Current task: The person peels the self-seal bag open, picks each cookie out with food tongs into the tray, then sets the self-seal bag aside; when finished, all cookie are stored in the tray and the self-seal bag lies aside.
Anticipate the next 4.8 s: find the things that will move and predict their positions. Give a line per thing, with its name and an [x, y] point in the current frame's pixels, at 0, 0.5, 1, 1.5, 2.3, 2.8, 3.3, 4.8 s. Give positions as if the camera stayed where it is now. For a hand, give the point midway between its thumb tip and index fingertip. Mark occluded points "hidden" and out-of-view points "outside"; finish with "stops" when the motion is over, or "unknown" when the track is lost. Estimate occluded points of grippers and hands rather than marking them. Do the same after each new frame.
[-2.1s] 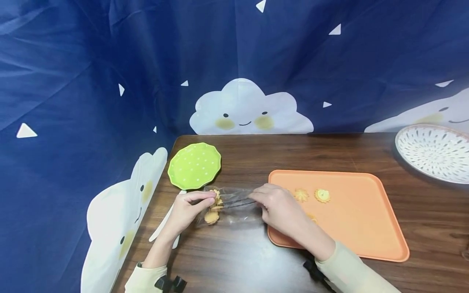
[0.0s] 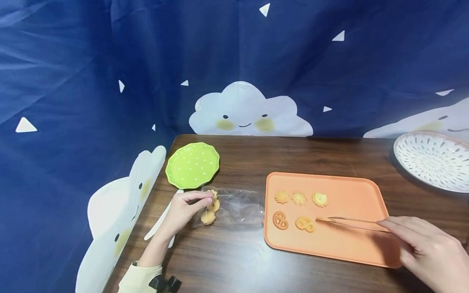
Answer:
metal food tongs: [357, 223] [363, 230] [349, 218] [287, 204] [239, 199] [238, 199] [238, 198] [321, 193]
ridged flower cookie: [213, 195] [213, 195] [213, 195] [213, 195] [213, 195] [213, 195] [213, 196] [289, 187]
right hand: [394, 228] [397, 234] [373, 221] [300, 202] [252, 201] [248, 201] [249, 202] [343, 202]

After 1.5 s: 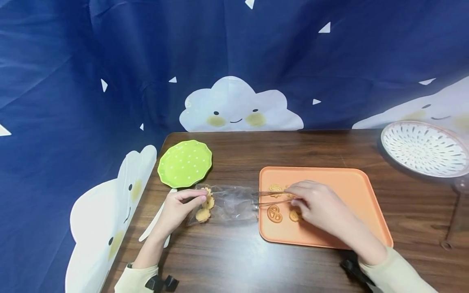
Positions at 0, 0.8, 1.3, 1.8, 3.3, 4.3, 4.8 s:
metal food tongs: [281, 198] [233, 196] [232, 195] [232, 195] [314, 185] [362, 202] [367, 206]
ridged flower cookie: [207, 192] [207, 192] [207, 192] [206, 194] [282, 181] [330, 194] [329, 201]
right hand: [293, 195] [246, 197] [242, 197] [244, 198] [335, 193] [397, 213] [398, 216]

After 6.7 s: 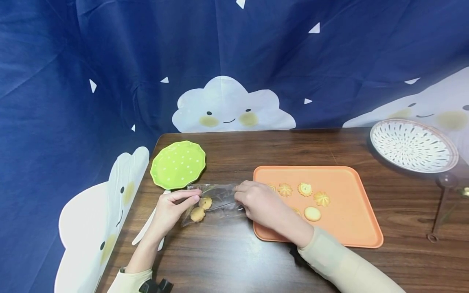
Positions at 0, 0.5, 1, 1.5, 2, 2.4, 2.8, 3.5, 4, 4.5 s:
metal food tongs: [229, 199] [227, 197] [231, 195] [272, 188] [330, 183] [348, 187] [352, 186] [293, 188] [250, 199] [226, 206]
swirl ring cookie: [206, 203] [206, 199] [207, 198] [246, 187] [303, 177] [320, 180] stops
right hand: [246, 199] [246, 199] [251, 196] [292, 188] [353, 188] [372, 190] [374, 193] [316, 190] [268, 196] [242, 208]

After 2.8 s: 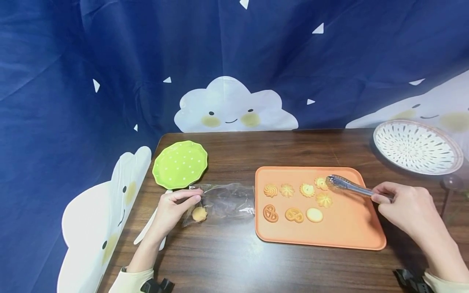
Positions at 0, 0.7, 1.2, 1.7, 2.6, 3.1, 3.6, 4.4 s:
metal food tongs: [355, 187] [295, 189] [252, 199] [228, 206] [241, 199] [323, 205] [364, 228] [413, 206]
spiral ridged cookie: [199, 214] [199, 214] [199, 214] [199, 214] [215, 201] [294, 200] [332, 220] [331, 225]
right hand: [377, 194] [319, 191] [270, 196] [244, 208] [258, 200] [346, 208] [396, 235] [438, 223]

